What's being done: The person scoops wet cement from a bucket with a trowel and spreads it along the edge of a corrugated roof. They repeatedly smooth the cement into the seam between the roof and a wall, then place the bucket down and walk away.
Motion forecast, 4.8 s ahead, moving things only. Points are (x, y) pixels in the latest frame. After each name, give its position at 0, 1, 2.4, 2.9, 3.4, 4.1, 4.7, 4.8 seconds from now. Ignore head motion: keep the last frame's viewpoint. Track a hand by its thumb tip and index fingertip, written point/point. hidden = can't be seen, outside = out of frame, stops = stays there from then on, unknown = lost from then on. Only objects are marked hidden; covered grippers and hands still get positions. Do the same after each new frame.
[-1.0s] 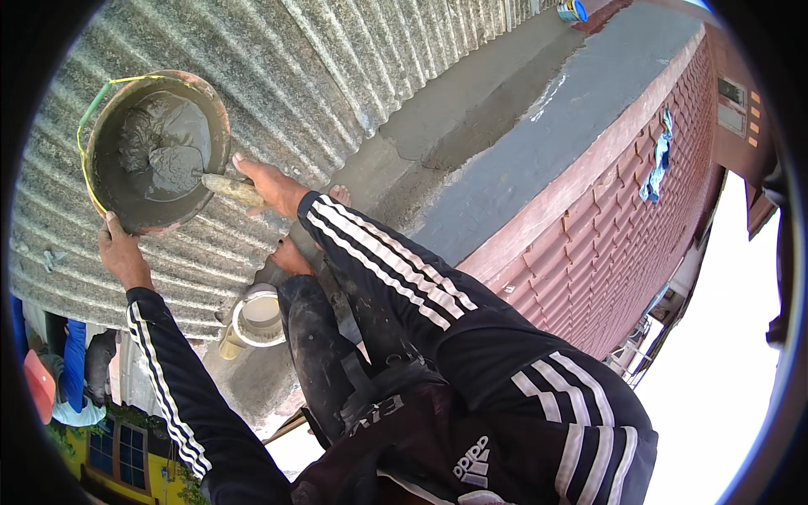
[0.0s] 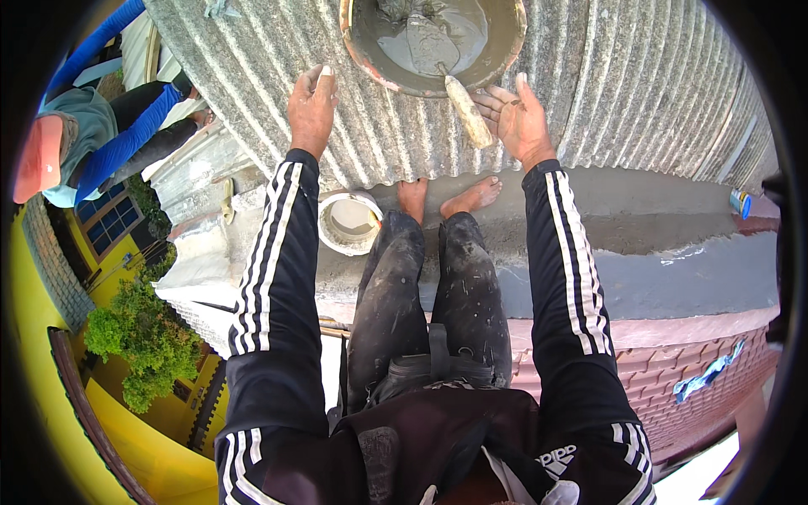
left hand: (328, 73)/(322, 72) (386, 304)/(410, 306) unknown
right hand: (522, 77)/(484, 88) (589, 230)/(592, 227) unknown

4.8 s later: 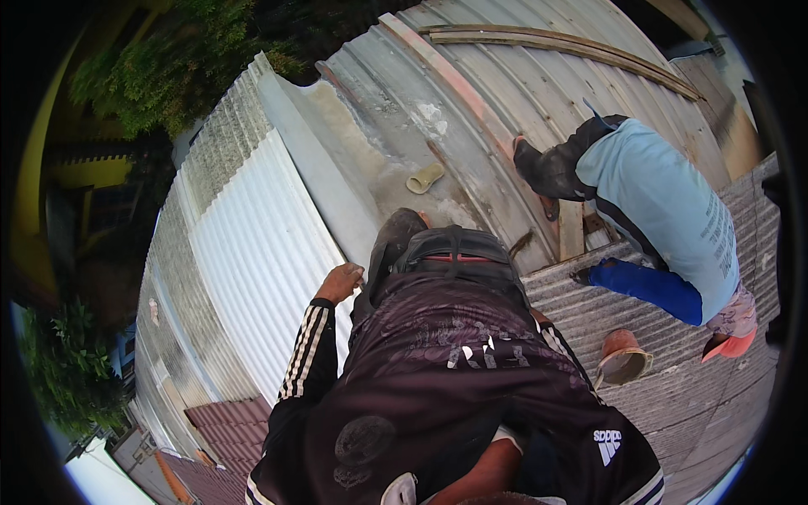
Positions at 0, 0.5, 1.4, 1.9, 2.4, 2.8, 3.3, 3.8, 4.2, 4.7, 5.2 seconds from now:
olive slide sandal: (449, 262) (449, 262) (449, 262) (449, 262) (449, 262) (449, 262) (449, 262) (449, 262) (449, 262) (405, 210) (429, 190)
left hand: (360, 270)/(363, 273) (350, 242)/(350, 248) (323, 158)/(330, 161) (335, 171)/(312, 160) (339, 167)/(312, 148) (334, 168)/(311, 150) (337, 104)/(336, 103) (341, 66)/(340, 70) (370, 83)/(372, 84) (360, 108)/(368, 100) (402, 111)/(407, 110)
right hand: (517, 308)/(518, 309) (518, 257)/(519, 258) (444, 161)/(448, 162) (462, 164)/(469, 164) (486, 260)/(487, 262) (429, 284)/(434, 283) (389, 244)/(386, 253) (355, 236)/(347, 245) (397, 233)/(399, 244) (415, 222)/(416, 230) (432, 203)/(434, 206)

